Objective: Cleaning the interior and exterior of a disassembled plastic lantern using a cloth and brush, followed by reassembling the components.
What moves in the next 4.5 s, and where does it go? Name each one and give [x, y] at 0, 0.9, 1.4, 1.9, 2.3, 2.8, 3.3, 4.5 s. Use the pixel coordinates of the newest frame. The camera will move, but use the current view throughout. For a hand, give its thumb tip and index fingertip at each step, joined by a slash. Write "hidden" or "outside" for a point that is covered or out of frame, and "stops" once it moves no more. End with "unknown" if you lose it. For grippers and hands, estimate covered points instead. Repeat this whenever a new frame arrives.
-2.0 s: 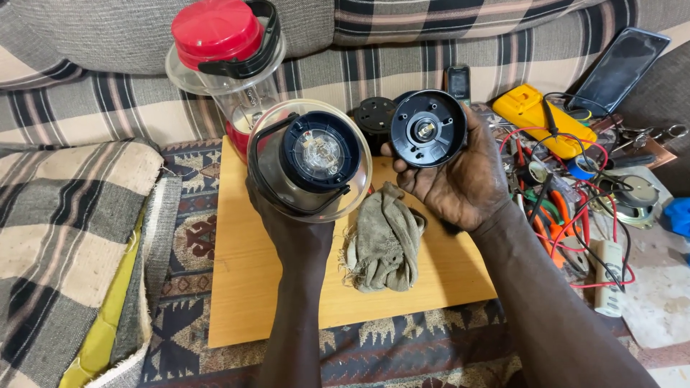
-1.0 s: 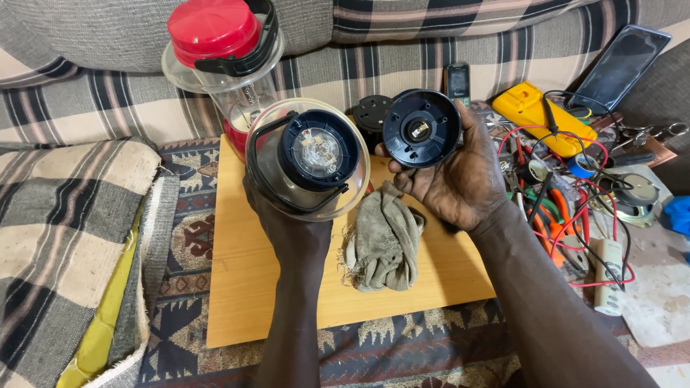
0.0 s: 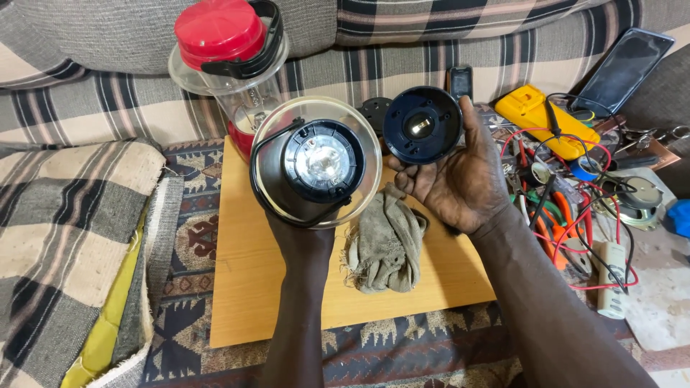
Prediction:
dark blue lantern with clear globe: [314, 164] [313, 165] [312, 165] [304, 164] [301, 163] [301, 164] [300, 164] [319, 173]
round dark blue lantern cap: [422, 125] [419, 128] [420, 128] [417, 114] [414, 122] [425, 123] [422, 138] [416, 139]
left hand: [314, 208]/[276, 187] [314, 208]/[271, 188] [313, 210]/[268, 190] [334, 172]/[263, 139] [336, 172]/[256, 137] [336, 170]/[252, 138] [331, 171]/[250, 139] [354, 181]/[293, 137]
right hand: [468, 105]/[396, 116] [461, 109]/[401, 112] [455, 108]/[394, 116] [404, 135]/[435, 92] [386, 156]/[435, 86] [471, 107]/[409, 117] [456, 113]/[402, 114] [460, 121]/[407, 113]

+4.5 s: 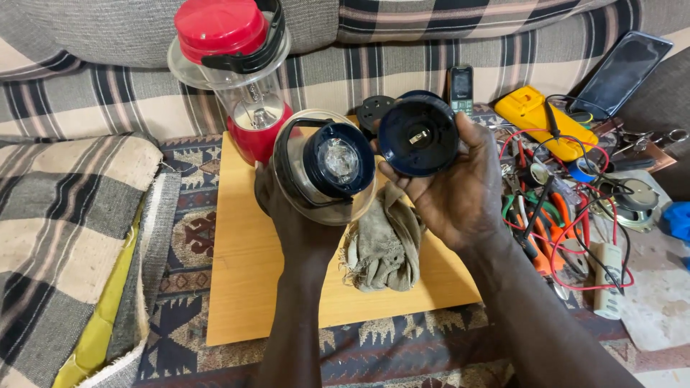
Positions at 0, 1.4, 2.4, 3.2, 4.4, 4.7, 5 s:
dark blue lantern with clear globe: [319, 169] [331, 185] [317, 186] [328, 183] [318, 185] stops
round dark blue lantern cap: [418, 136] [378, 160] [368, 166] [398, 138] [373, 163] stops
left hand: [355, 178]/[294, 132] [359, 191]/[335, 151] [354, 185]/[324, 147] [360, 196]/[326, 168] [340, 192]/[330, 157] [349, 185]/[331, 158] [348, 183]/[332, 155]
right hand: [463, 118]/[410, 110] [377, 184]/[372, 123] [375, 190]/[372, 127] [410, 145]/[397, 108] [381, 173]/[375, 130] [385, 156]/[380, 133] [379, 173]/[379, 126]

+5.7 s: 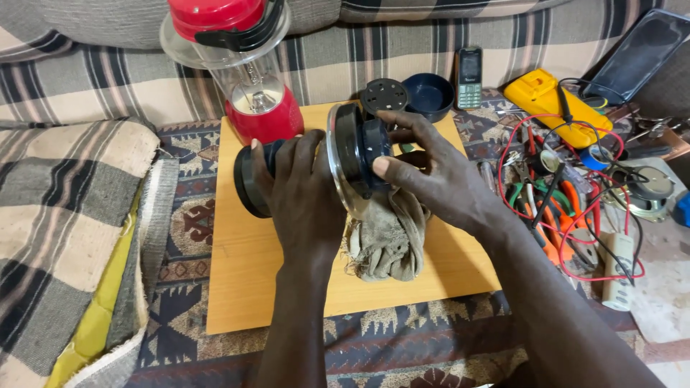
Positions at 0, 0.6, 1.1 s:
dark blue lantern with clear globe: [313, 166] [338, 117] [285, 162]
round dark blue lantern cap: [375, 153] [412, 125] [356, 170]
left hand: [342, 161]/[328, 140] [302, 166]/[257, 164] [268, 147]/[304, 117]
right hand: [381, 163]/[389, 111] [385, 151]/[421, 93] [342, 211]/[352, 132]

